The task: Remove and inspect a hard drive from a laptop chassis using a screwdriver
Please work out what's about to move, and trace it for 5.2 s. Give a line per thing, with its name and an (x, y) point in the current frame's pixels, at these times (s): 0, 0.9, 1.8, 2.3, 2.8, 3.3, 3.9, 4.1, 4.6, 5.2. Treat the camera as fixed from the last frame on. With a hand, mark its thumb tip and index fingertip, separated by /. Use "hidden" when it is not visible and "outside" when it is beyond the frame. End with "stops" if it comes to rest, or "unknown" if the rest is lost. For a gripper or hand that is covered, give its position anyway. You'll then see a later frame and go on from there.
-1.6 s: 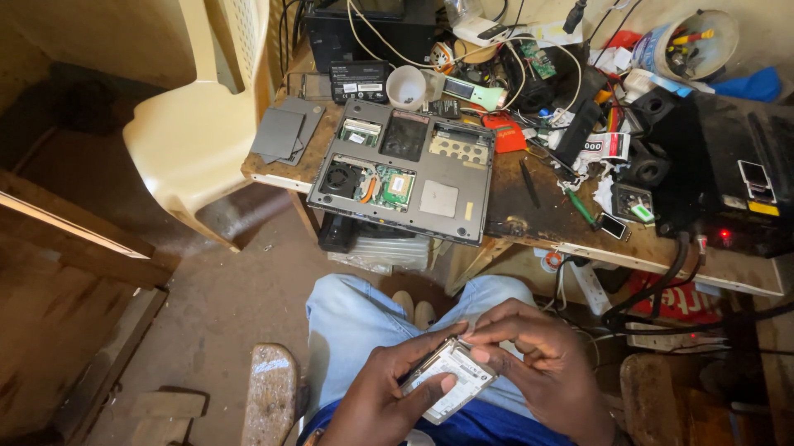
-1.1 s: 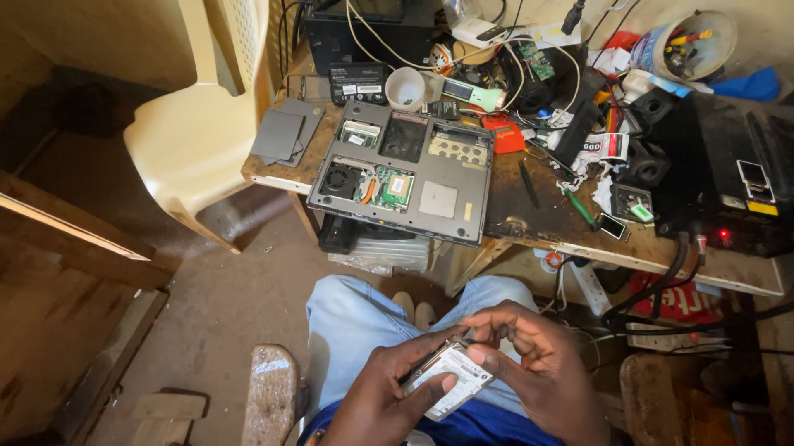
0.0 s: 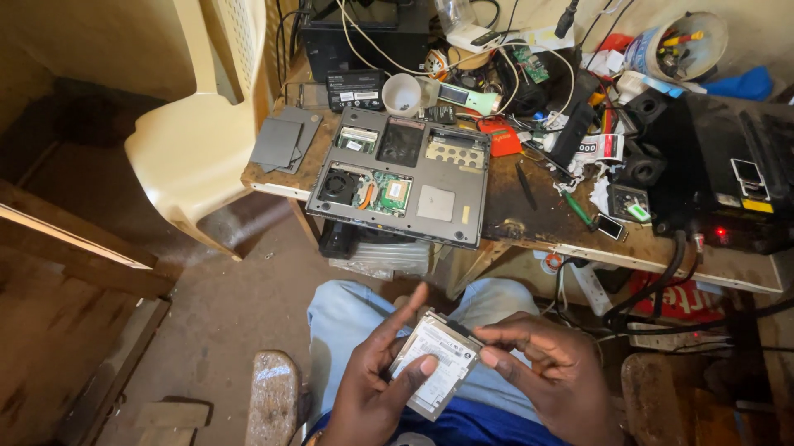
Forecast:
laptop hard drive with white label: (434, 365) (427, 376) (450, 185) (439, 123) (405, 122) (403, 134) (400, 123) (400, 126) (399, 126) (404, 115)
thin metal drive bracket: (459, 327) (454, 340) (453, 150) (452, 98) (412, 109) (412, 120) (406, 105) (405, 105) (412, 103) (429, 117)
left hand: (433, 358)/(428, 292) (425, 373)/(424, 317) (362, 185)/(357, 165) (340, 124)/(340, 124) (360, 143)/(366, 125) (361, 149)/(365, 130) (362, 121)/(366, 110) (361, 118)/(364, 107) (369, 106)/(371, 94) (401, 133)/(407, 94)
right hand: (485, 354)/(475, 333) (476, 368)/(470, 353) (482, 166)/(477, 166) (466, 104)/(467, 100) (428, 116)/(428, 107) (428, 124)/(424, 118) (417, 111)/(416, 108) (416, 110)/(416, 108) (426, 108)/(427, 105) (445, 115)/(447, 115)

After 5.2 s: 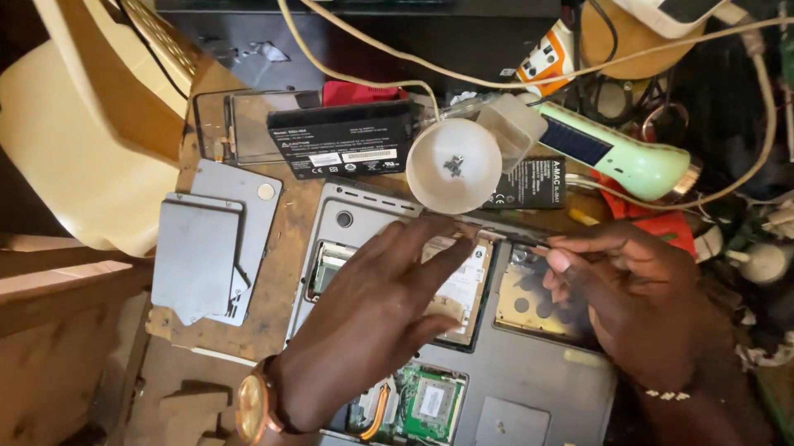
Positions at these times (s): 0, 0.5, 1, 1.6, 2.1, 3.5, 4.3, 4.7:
left hand: (450, 324)/(472, 240) (441, 331)/(473, 236) (445, 329)/(469, 234) (453, 306)/(469, 245) (455, 299)/(461, 226) (446, 267)/(467, 218) (435, 253)/(461, 225) (438, 244)/(461, 222)
right hand: (553, 256)/(555, 245) (554, 264)/(555, 250) (551, 262)/(553, 251) (551, 263)/(551, 249) (545, 262)/(549, 250) (543, 267)/(552, 252) stops

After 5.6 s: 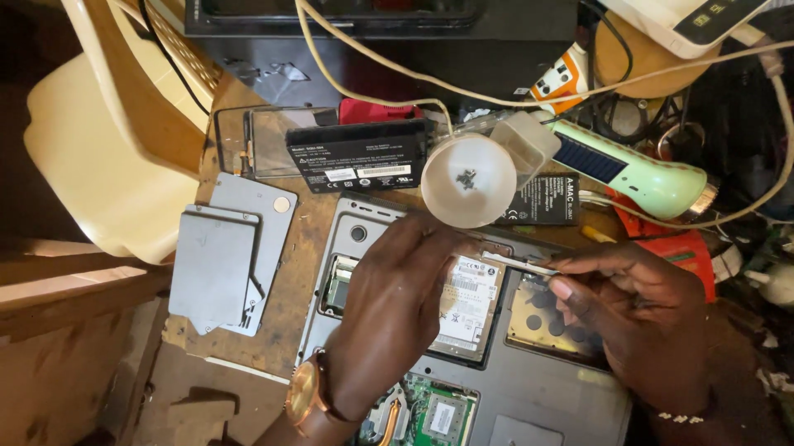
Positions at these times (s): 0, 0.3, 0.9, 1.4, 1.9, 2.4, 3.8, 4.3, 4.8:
laptop hard drive with white label: (465, 305) (466, 304) (478, 314) (483, 314) (478, 303) (498, 317) (531, 299) (506, 291) hidden
thin metal drive bracket: (519, 263) (518, 261) (518, 263) (518, 265) (553, 270) (563, 268) (599, 261) (590, 272) outside
left hand: (443, 255)/(472, 240) (445, 254)/(474, 236) (482, 297)/(482, 236) (472, 260)/(483, 228) (490, 358)/(463, 282) (476, 369)/(534, 272) (515, 340)/(528, 287) (497, 309)/(507, 275) unknown
right hand: (556, 285)/(563, 268) (555, 284)/(564, 270) (561, 284)/(560, 269) (565, 284)/(564, 268) (584, 289)/(579, 274) (600, 288)/(592, 274) (644, 284)/(639, 264) (642, 285)/(633, 265) outside

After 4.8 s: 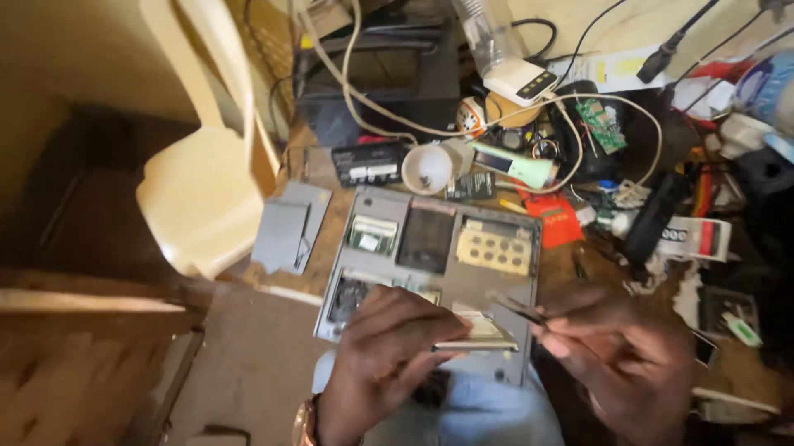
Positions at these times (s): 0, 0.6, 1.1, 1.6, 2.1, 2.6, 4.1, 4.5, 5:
laptop hard drive with white label: (476, 334) outside outside outside outside outside outside outside outside
thin metal drive bracket: (519, 310) outside outside outside outside outside outside outside outside
left hand: (448, 349)/(466, 330) outside outside outside outside outside outside outside outside
right hand: (548, 338)/(555, 327) outside outside outside outside outside outside outside outside

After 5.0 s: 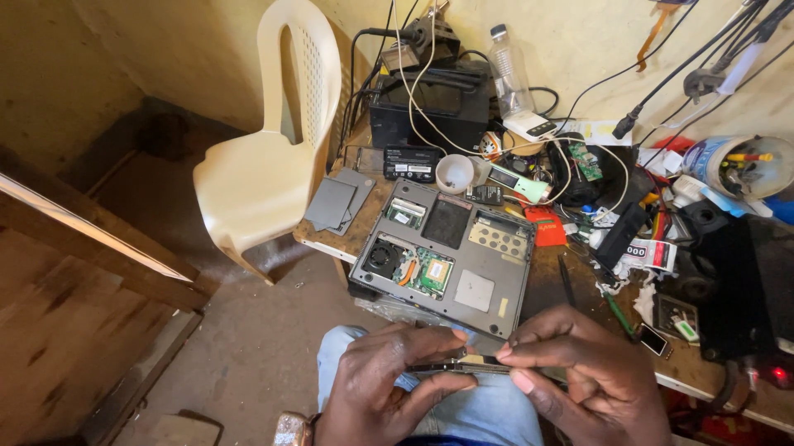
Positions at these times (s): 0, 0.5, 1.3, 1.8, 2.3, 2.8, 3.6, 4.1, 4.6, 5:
laptop hard drive with white label: (462, 367) (473, 375) (471, 380) (467, 380) (468, 382) (472, 383) (497, 397) (496, 400) (491, 399) (481, 402)
thin metal drive bracket: (481, 359) (506, 336) (485, 370) (487, 370) (487, 372) (492, 373) (514, 370) (532, 343) (523, 340) (483, 391)
left hand: (473, 385)/(458, 339) (476, 392)/(463, 328) (477, 396)/(465, 353) (470, 395)/(457, 354) (472, 397)/(461, 355) (474, 399)/(463, 361) (488, 409)/(476, 374) (485, 415)/(480, 377) (477, 410)/(471, 384) (479, 417)/(460, 387)
right hand: (517, 378)/(502, 359) (548, 356)/(524, 336) (526, 376)/(500, 361) (526, 386)/(498, 360) (528, 390)/(500, 365) (532, 387)/(501, 365) (547, 377)/(541, 354) (558, 340)/(550, 256) (533, 351)/(523, 307) (504, 392)/(494, 383)

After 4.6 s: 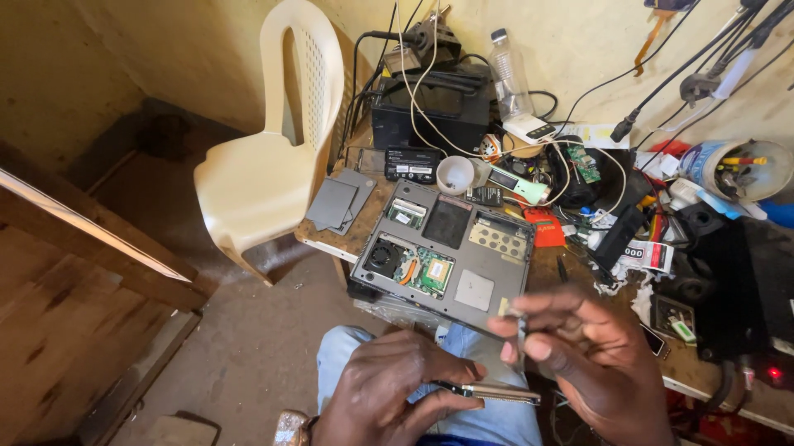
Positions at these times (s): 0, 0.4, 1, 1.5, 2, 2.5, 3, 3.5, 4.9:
laptop hard drive with white label: (490, 393) (480, 396) (487, 403) (489, 391) (470, 378) (452, 361) (449, 359) (454, 360) (457, 369)
thin metal drive bracket: (521, 337) (483, 385) (476, 396) (488, 382) (478, 362) (452, 342) (450, 340) (454, 344) (462, 352)
left hand: (477, 404)/(471, 379) (479, 410)/(459, 382) (481, 417)/(474, 375) (482, 408)/(473, 373) (462, 396)/(445, 355) (436, 371)/(399, 327) (440, 370)/(403, 326) (448, 371)/(407, 335) (451, 379)/(426, 333)
right hand: (531, 347)/(522, 304) (503, 386)/(493, 377) (513, 385)/(492, 388) (508, 381)/(491, 376) (519, 402)/(489, 342) (494, 382)/(499, 339) (496, 376)/(499, 343) (502, 370)/(498, 336) (502, 386)/(503, 350)

